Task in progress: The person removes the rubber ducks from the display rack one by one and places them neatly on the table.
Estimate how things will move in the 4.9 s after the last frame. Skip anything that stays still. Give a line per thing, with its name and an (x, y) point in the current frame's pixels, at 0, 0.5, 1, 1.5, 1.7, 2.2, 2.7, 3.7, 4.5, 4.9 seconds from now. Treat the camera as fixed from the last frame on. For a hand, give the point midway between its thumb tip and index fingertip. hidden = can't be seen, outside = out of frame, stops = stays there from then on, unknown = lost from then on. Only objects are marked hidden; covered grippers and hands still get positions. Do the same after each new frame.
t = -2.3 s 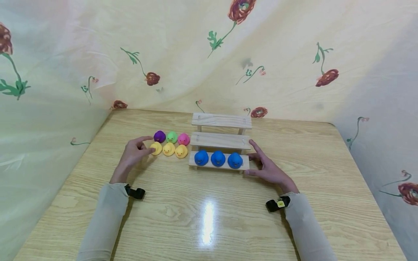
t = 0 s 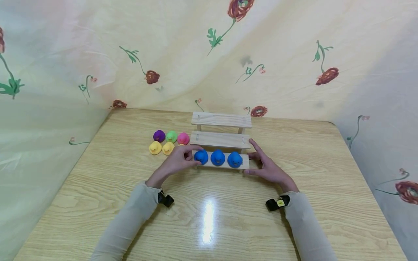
blue rubber duck: (201, 157) (201, 158) (201, 157) (200, 156) (198, 155) (188, 153) (180, 153) (176, 163) stops
left hand: (209, 158) (209, 159) (209, 158) (209, 158) (206, 156) (196, 154) (187, 155) (184, 164) stops

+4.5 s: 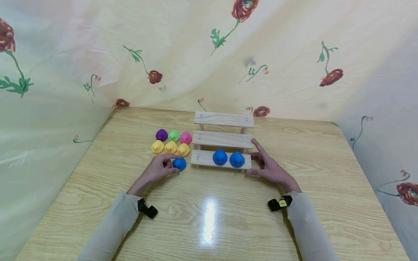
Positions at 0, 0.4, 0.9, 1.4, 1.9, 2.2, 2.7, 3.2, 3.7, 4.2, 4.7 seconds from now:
left hand: (187, 165) (187, 165) (187, 163) (189, 159) (203, 156) (213, 156) (224, 157) (229, 158) (229, 158) (229, 158) (223, 158)

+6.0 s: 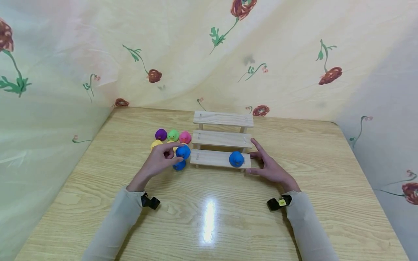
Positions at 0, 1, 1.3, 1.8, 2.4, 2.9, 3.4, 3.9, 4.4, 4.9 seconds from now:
blue rubber duck: (184, 152) (166, 154) (166, 156) (166, 159) stops
left hand: (190, 153) (173, 155) (172, 157) (173, 159) (173, 161) (173, 161) (172, 159) (176, 156) (191, 152) (205, 148)

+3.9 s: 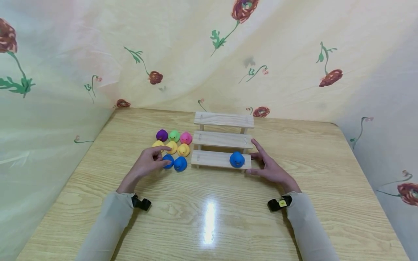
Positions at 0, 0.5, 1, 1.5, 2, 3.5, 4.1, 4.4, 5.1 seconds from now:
blue rubber duck: (237, 159) (237, 159) (237, 159) (237, 159) (237, 159) (237, 160) (237, 160) (234, 158) (223, 156)
left hand: (177, 156) (192, 153) (206, 149) (220, 149) (237, 155) (246, 161) (246, 160) (244, 159) (234, 156)

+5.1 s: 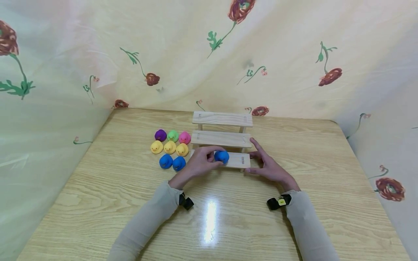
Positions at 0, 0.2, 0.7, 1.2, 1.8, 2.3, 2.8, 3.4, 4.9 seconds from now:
blue rubber duck: (221, 157) (218, 157) (208, 157) (197, 157) (183, 155) (169, 155) (157, 154) (150, 158) (153, 162)
left hand: (232, 158) (227, 157) (217, 157) (206, 158) (191, 155) (177, 155) (165, 155) (157, 159) (157, 158)

